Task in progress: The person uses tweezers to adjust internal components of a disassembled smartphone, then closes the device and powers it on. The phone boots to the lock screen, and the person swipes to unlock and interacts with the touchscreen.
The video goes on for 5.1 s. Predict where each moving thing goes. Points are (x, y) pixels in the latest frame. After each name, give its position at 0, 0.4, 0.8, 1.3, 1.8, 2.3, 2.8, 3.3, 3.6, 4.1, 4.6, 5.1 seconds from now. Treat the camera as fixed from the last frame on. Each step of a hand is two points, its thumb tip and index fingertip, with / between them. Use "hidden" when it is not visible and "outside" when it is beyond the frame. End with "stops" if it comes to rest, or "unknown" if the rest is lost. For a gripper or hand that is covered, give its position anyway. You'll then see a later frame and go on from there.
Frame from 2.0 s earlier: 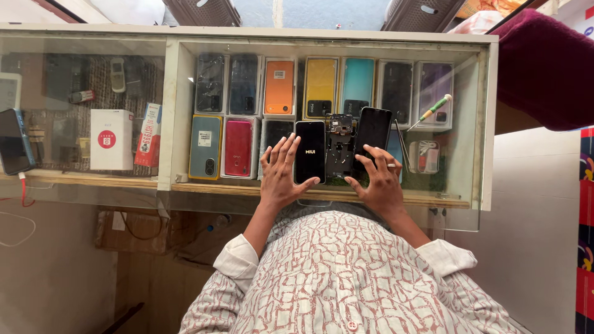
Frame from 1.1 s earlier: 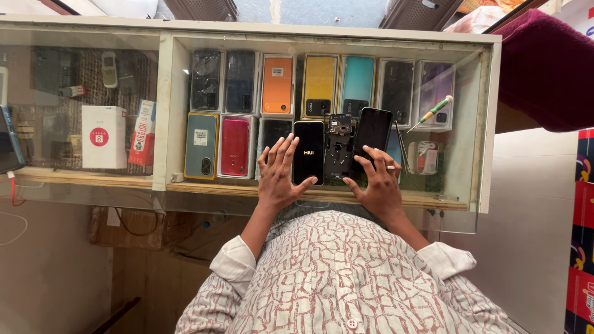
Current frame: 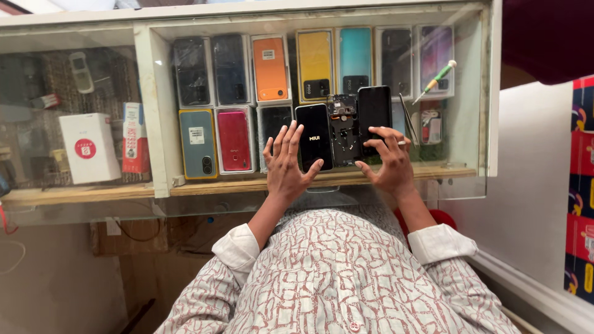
left hand: (323, 161)/(300, 126) (322, 160)/(297, 123) (315, 157)/(294, 122) (309, 154)/(294, 125) (298, 146)/(292, 123) (294, 147)/(294, 125) (294, 146)/(295, 123) (295, 145)/(295, 123) (294, 143)/(293, 122) (309, 147)/(292, 116) (323, 173)/(296, 112) (319, 172)/(298, 111)
right hand: (357, 163)/(367, 146) (354, 155)/(373, 145) (369, 149)/(381, 137) (369, 150)/(377, 134) (366, 147)/(366, 142) (357, 137)/(359, 134) (349, 126)/(351, 126) (349, 125)/(351, 125) (353, 124)/(356, 124) (356, 134)/(358, 132) (328, 142)/(334, 121) (325, 158)/(330, 139)

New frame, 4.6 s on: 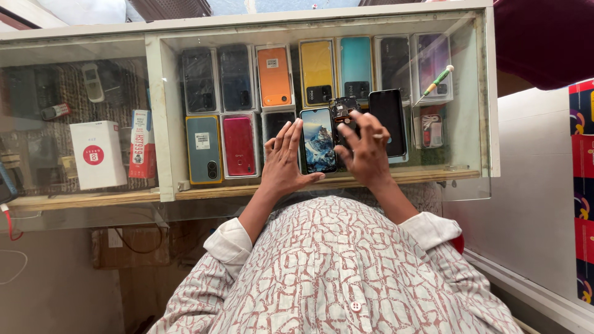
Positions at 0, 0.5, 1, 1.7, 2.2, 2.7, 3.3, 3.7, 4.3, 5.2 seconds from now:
right hand: (330, 150)/(336, 129) (328, 165)/(332, 147) (307, 188)/(311, 152) (315, 170)/(322, 143) (310, 183)/(314, 157) (329, 165)/(332, 153) (314, 186)/(316, 158) (319, 175)/(324, 156) (312, 177)/(317, 146) (322, 166)/(331, 141)

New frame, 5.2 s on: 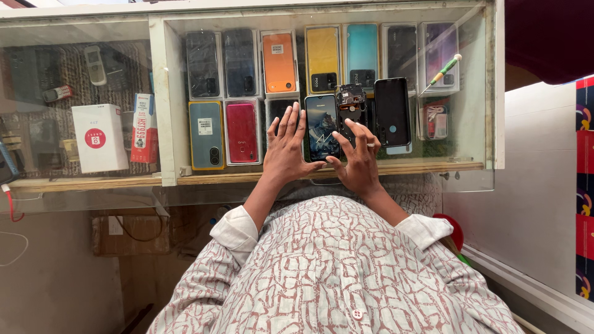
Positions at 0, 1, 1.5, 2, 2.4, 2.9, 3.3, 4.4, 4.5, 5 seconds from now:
left hand: (324, 167)/(302, 110) (328, 166)/(304, 108) (327, 165)/(303, 108) (327, 166)/(304, 108) (325, 164)/(304, 107) (328, 167)/(302, 109) (323, 152)/(308, 118) outside outside outside/(426, 332)
right hand: (324, 156)/(334, 132) (314, 161)/(324, 134) (314, 160)/(323, 132) (311, 166)/(318, 138) (314, 165)/(320, 144) (327, 147)/(336, 128) (328, 148)/(334, 134) (329, 154)/(326, 143) stops

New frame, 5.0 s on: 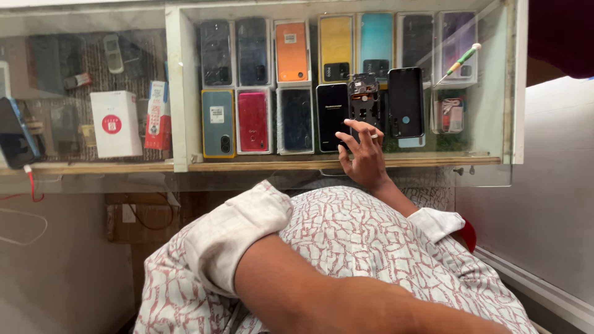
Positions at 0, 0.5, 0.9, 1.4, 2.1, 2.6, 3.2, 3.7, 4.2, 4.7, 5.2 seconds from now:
left hand: (445, 325)/(434, 322) (423, 310)/(412, 311) (322, 126)/(322, 132) (312, 120)/(307, 109) (321, 120)/(314, 101) (320, 120)/(313, 100) (319, 118)/(313, 100) (319, 117)/(313, 100) (322, 119)/(312, 101) (318, 118)/(313, 100) (318, 117)/(313, 100)

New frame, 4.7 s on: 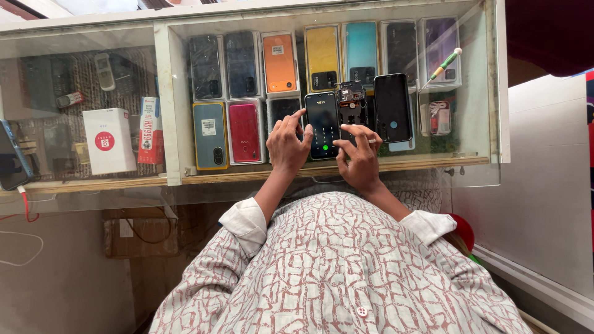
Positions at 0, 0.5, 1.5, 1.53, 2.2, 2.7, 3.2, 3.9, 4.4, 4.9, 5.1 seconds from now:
right hand: (340, 149)/(335, 142) (343, 149)/(337, 144) (338, 146)/(334, 132) (339, 146)/(335, 133) (341, 149)/(335, 143) (342, 149)/(337, 144) (342, 150)/(336, 146) (342, 151)/(336, 146) (339, 145)/(336, 132) (334, 147)/(332, 131) (331, 147)/(330, 127)

